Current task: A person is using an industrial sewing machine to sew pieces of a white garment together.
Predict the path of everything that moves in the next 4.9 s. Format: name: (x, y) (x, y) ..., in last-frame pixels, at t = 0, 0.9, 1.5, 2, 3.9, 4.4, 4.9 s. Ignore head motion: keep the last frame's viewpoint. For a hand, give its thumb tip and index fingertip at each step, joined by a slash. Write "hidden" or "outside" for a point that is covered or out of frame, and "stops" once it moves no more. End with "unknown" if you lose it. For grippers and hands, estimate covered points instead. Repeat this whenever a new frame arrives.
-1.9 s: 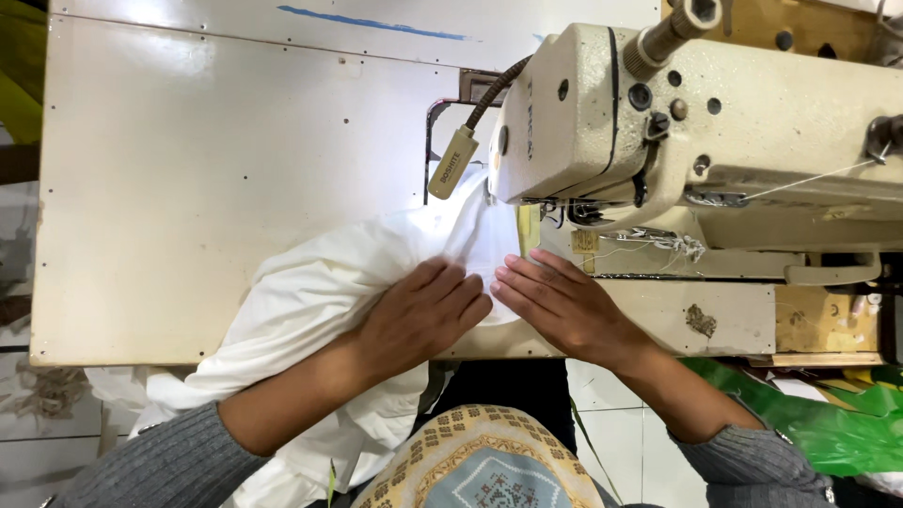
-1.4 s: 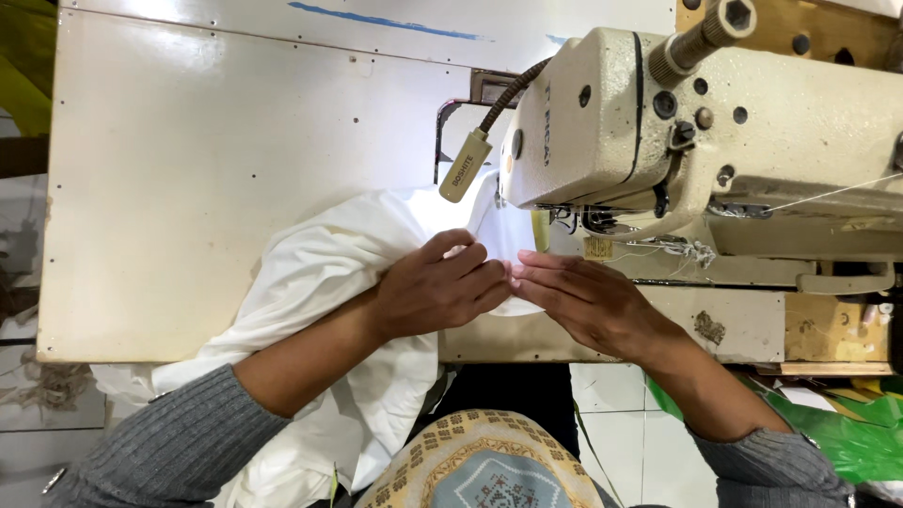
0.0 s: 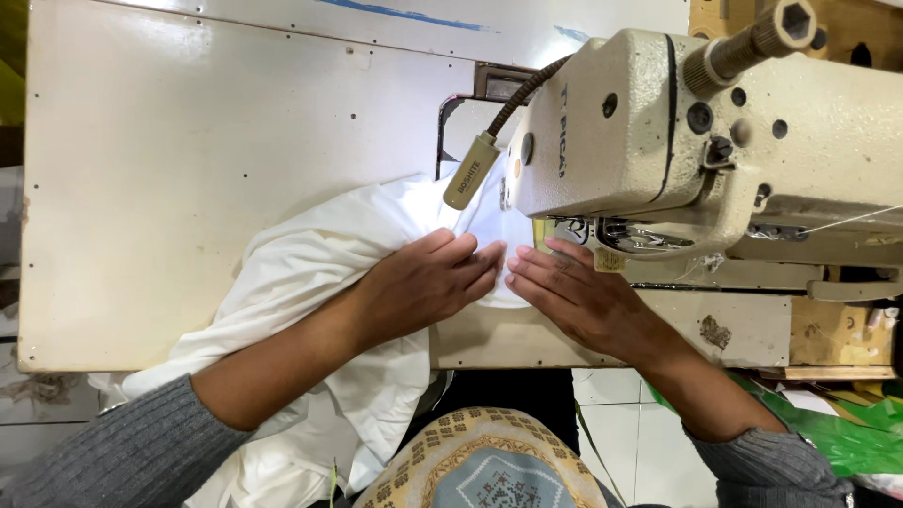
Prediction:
white garment: (339, 303) (340, 279) (337, 276) (341, 268) (336, 278) (323, 291) (225, 333)
left hand: (468, 274)/(506, 260) (473, 231)/(484, 235) (483, 226)/(494, 227) (487, 215)/(497, 221) (483, 212)/(498, 207) (470, 224)/(481, 220) (371, 296)/(384, 290)
right hand: (534, 300)/(507, 281) (531, 267)/(502, 246) (535, 265)/(502, 243) (533, 261)/(503, 235) unknown

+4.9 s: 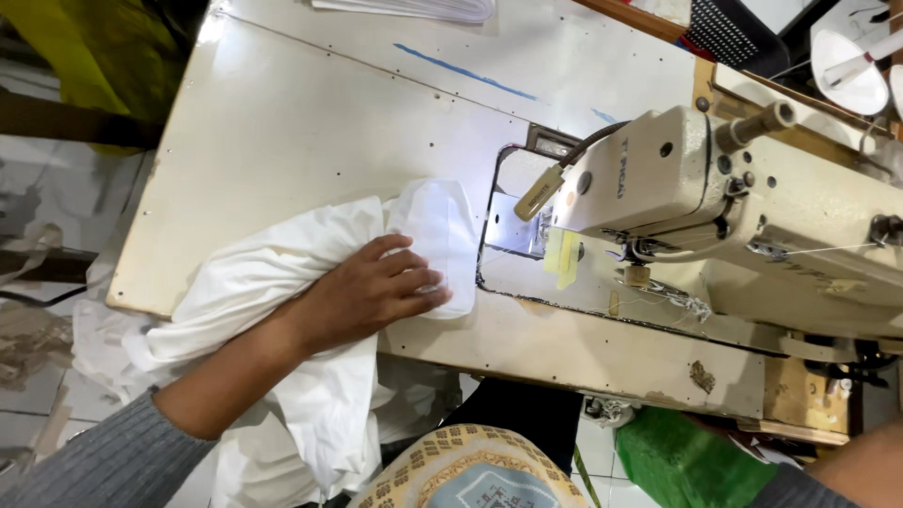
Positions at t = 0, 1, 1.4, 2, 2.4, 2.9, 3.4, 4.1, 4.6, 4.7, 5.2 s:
white garment: (296, 310) (292, 317) (288, 317) (283, 314) (285, 320) (284, 321) (285, 326) (281, 329) (276, 330) stops
metal thread snips: hidden (501, 308) (489, 300) (503, 306) (484, 301) (481, 300) (529, 298) (474, 291) (488, 291) (502, 293) (481, 287)
left hand: (425, 299)/(437, 297) (462, 264)/(457, 264) (457, 259)/(453, 265) (448, 303)/(446, 290) (435, 331)/(442, 304) (435, 331)/(440, 305) (447, 321)/(452, 299) (420, 244)/(406, 244) (408, 235)/(399, 239) stops
right hand: (825, 371)/(816, 338) (495, 315)/(497, 285) (484, 304)/(489, 292) (496, 311)/(499, 301) (475, 303)/(483, 295) (473, 304)/(479, 295) (532, 301)/(531, 286) (467, 294)/(479, 283) (487, 295)/(492, 283) (494, 297)/(502, 286) (457, 276)/(454, 271)

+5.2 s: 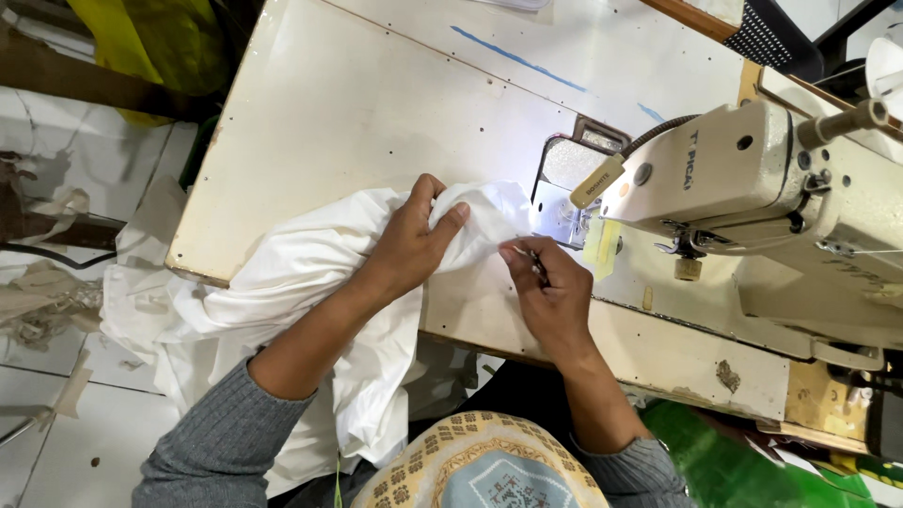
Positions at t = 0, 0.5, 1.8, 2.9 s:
white garment: (327, 294) (328, 293) (310, 301) (365, 470)
metal thread snips: (536, 264) (539, 252) (670, 287) (661, 391)
left hand: (457, 206)/(448, 210) (459, 206)/(451, 211) (491, 273)/(484, 248) (347, 406)/(345, 400)
right hand: (507, 253)/(505, 249) (531, 265)/(541, 239) (656, 292)/(664, 289) outside/(814, 489)

